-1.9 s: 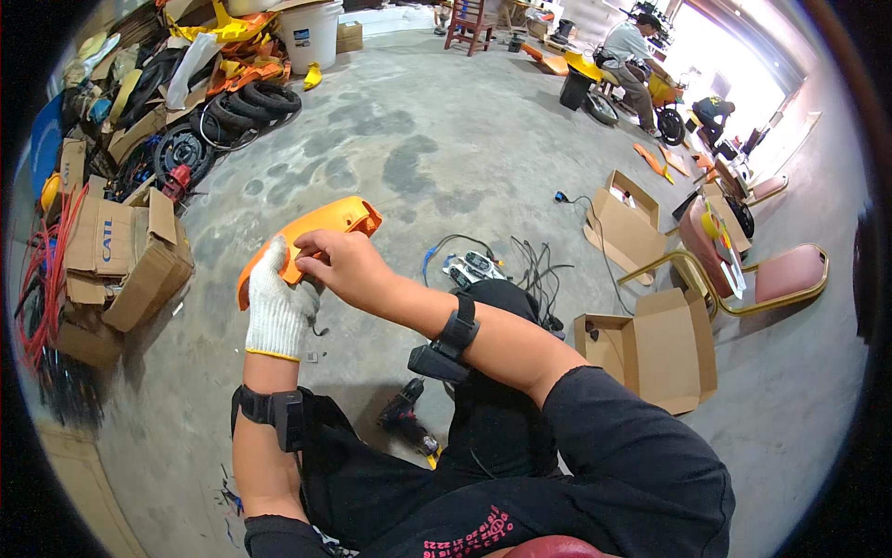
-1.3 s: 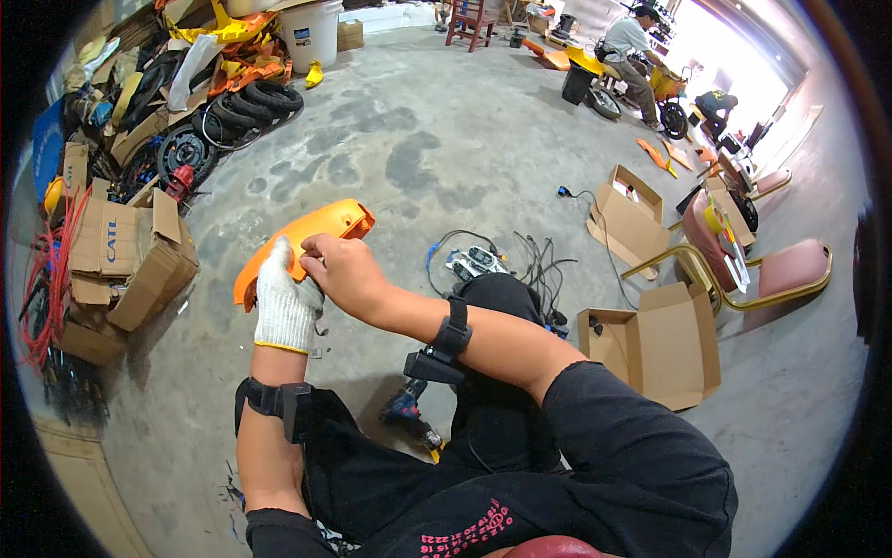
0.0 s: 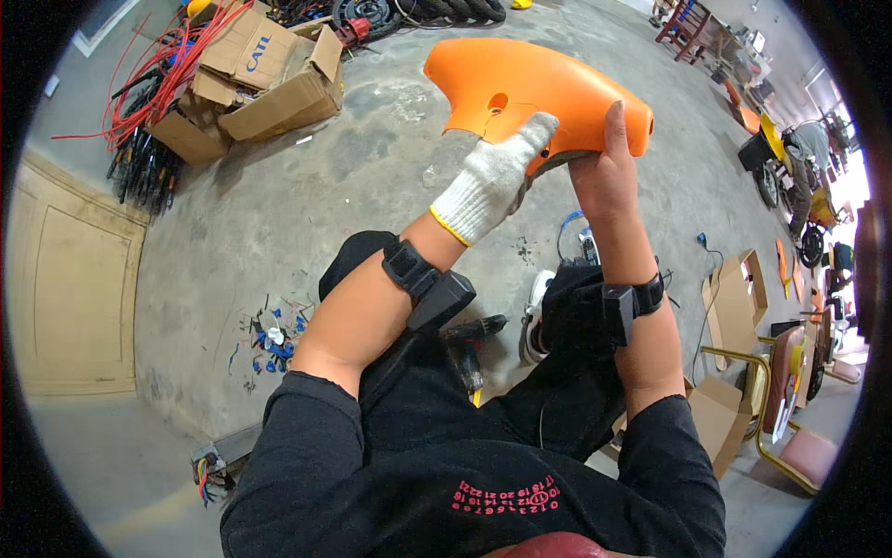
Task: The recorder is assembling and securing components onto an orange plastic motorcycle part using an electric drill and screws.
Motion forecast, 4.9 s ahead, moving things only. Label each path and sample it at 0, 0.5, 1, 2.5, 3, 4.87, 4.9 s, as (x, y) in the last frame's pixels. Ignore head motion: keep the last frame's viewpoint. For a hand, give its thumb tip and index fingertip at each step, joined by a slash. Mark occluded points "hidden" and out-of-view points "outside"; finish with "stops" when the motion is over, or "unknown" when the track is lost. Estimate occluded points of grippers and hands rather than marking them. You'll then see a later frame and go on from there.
orange plastic motorcycle housing: (537, 91) (543, 84) (537, 83) (536, 91) (535, 93) (399, 107) (406, 106)
left hand: (543, 118)/(548, 121) (543, 118)/(551, 110) (545, 115)/(557, 110) (491, 85)/(517, 79) (479, 84)/(502, 76) (360, 110)/(380, 107) (359, 107)/(382, 104)

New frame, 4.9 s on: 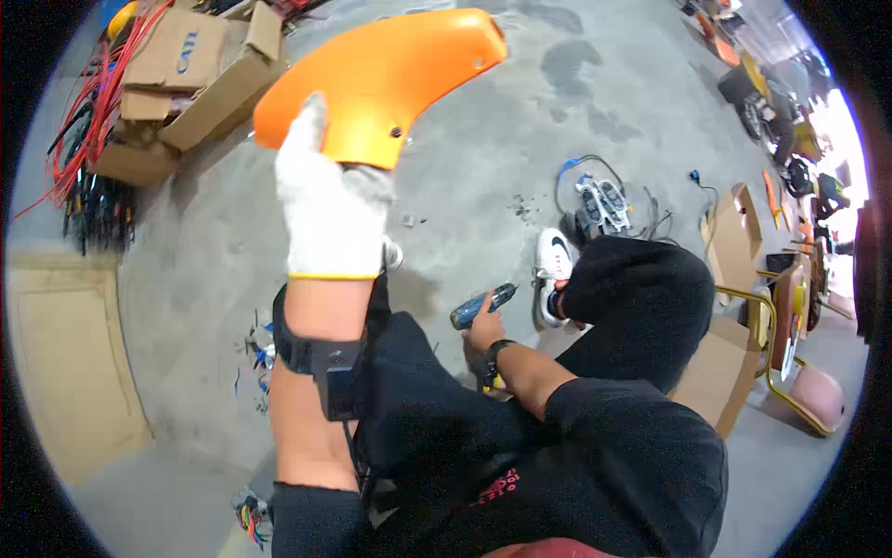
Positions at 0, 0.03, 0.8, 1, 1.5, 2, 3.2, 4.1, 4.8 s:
orange plastic motorcycle housing: (374, 81) (383, 78) (404, 43) (363, 46) (363, 48) (433, 18) (432, 36) (429, 58) (434, 68)
blue and black cordless drill: (481, 307) (485, 307) (548, 257) (727, 276) (758, 214) (715, 156) (659, 179) (649, 185) (638, 192)
left hand: (321, 95)/(347, 85) (320, 91)/(349, 81) (361, 51)/(389, 48) (324, 63)/(353, 53) (323, 64)/(357, 48) (381, 24)/(396, 18) (384, 47)/(403, 41) (379, 64)/(390, 58) (384, 66)/(395, 63)
right hand: (472, 333)/(499, 291) (474, 333)/(499, 292) (510, 224)/(523, 197) (607, 189)/(595, 157) (628, 178)/(589, 106) (671, 178)/(611, 119) (588, 213)/(575, 169) (586, 228)/(563, 168) (588, 239)/(563, 181)

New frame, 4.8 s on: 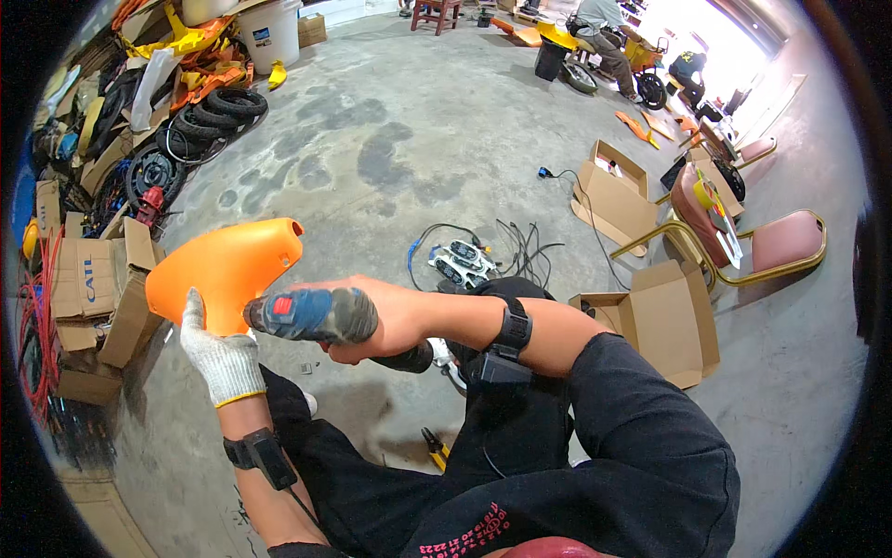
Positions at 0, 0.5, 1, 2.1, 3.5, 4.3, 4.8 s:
orange plastic motorcycle housing: (223, 269) (224, 276) (222, 277) (237, 286) (231, 274) (214, 269) (214, 269)
blue and black cordless drill: (321, 317) (321, 325) (320, 322) (320, 350) (324, 324) (331, 293) (335, 294)
right hand: (339, 356)/(301, 326) (343, 367)/(280, 317) (319, 361)/(283, 318) (347, 371)/(284, 313) (352, 356)/(292, 312) (345, 331)/(318, 308) (347, 336)/(317, 309)

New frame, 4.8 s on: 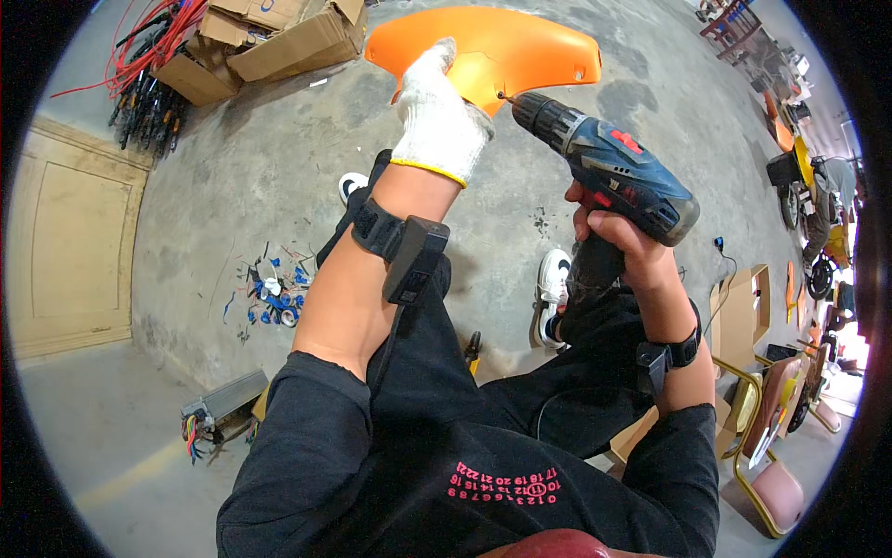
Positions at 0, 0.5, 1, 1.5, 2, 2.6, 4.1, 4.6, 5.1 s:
orange plastic motorcycle housing: (485, 50) (478, 49) (482, 53) (495, 62) (453, 57) hidden (530, 85) (574, 117) (569, 223)
blue and black cordless drill: (616, 179) (605, 180) (594, 189) (564, 219) (534, 231) (487, 276) (518, 313) stops
left hand: (443, 42)/(455, 40) (449, 40)/(459, 38) (457, 37)/(465, 34) (474, 47)/(475, 49) (418, 37)/(425, 35) unknown
right hand: (592, 219)/(582, 172) (582, 224)/(576, 177) (578, 229)/(572, 185) (572, 256)/(567, 159) (543, 262)/(530, 201) (492, 293)/(497, 261) (623, 95)/(575, 81) (616, 100)/(604, 98) (589, 207)/(580, 191)

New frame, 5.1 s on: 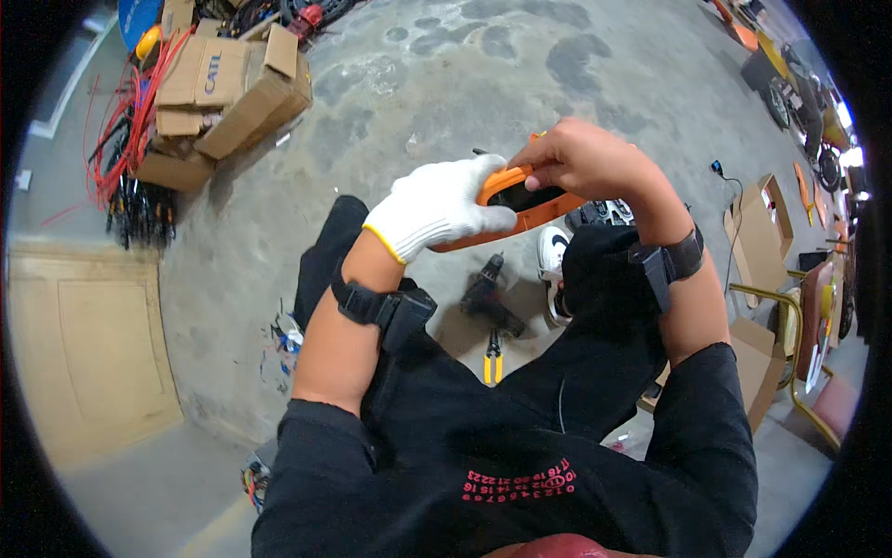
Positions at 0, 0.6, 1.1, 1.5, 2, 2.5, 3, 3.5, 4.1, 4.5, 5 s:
orange plastic motorcycle housing: (519, 206) (518, 224) (512, 222) (507, 231) (502, 232) (502, 248) (503, 204) (483, 102) (446, 89) (443, 91) (402, 108)
left hand: (513, 220)/(496, 169) (536, 213)/(530, 196) (520, 184)/(520, 196) (512, 187)/(512, 199) (505, 188)/(506, 198) (513, 202)/(510, 209) (501, 169)/(502, 173) (464, 107)/(468, 93) (423, 88)/(447, 64) (368, 77)/(419, 54) (365, 113)/(390, 94)
right hand: (532, 184)/(520, 171) (544, 183)/(537, 159) (541, 157)/(536, 147) (532, 148)/(550, 137) (525, 138)/(546, 133) (510, 167)/(519, 168) (555, 77)/(558, 58) (534, 96)/(542, 80) (522, 141)/(509, 79) (519, 135)/(503, 92) (476, 147)/(467, 102)

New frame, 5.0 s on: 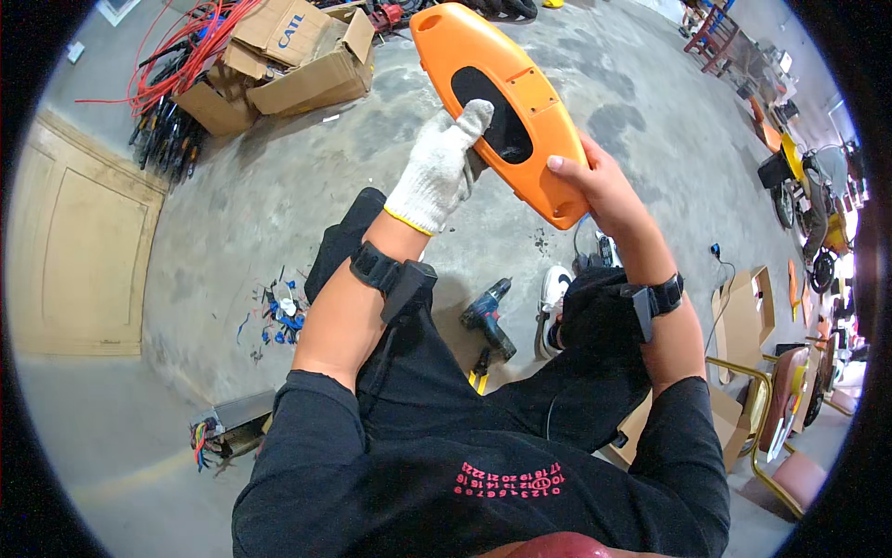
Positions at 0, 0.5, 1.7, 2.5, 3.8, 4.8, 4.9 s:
orange plastic motorcycle housing: (502, 112) (458, 126) (352, 116) (476, 117) (487, 113) (483, 119) (478, 120)
small square metal plate: hidden (428, 228) hidden (532, 112) (510, 105) (501, 112) (495, 112)
left hand: (481, 102)/(496, 98) (406, 96)/(426, 84) (308, 125)/(314, 115) (456, 105)/(465, 101) (471, 105)/(480, 97) (456, 111)/(466, 102) (453, 112)/(464, 103)
right hand: (552, 158)/(544, 127) (494, 134)/(483, 120) (447, 221)/(455, 216) (540, 111)/(540, 110) (515, 106)/(538, 80) (494, 108)/(511, 80) (488, 110)/(508, 83)

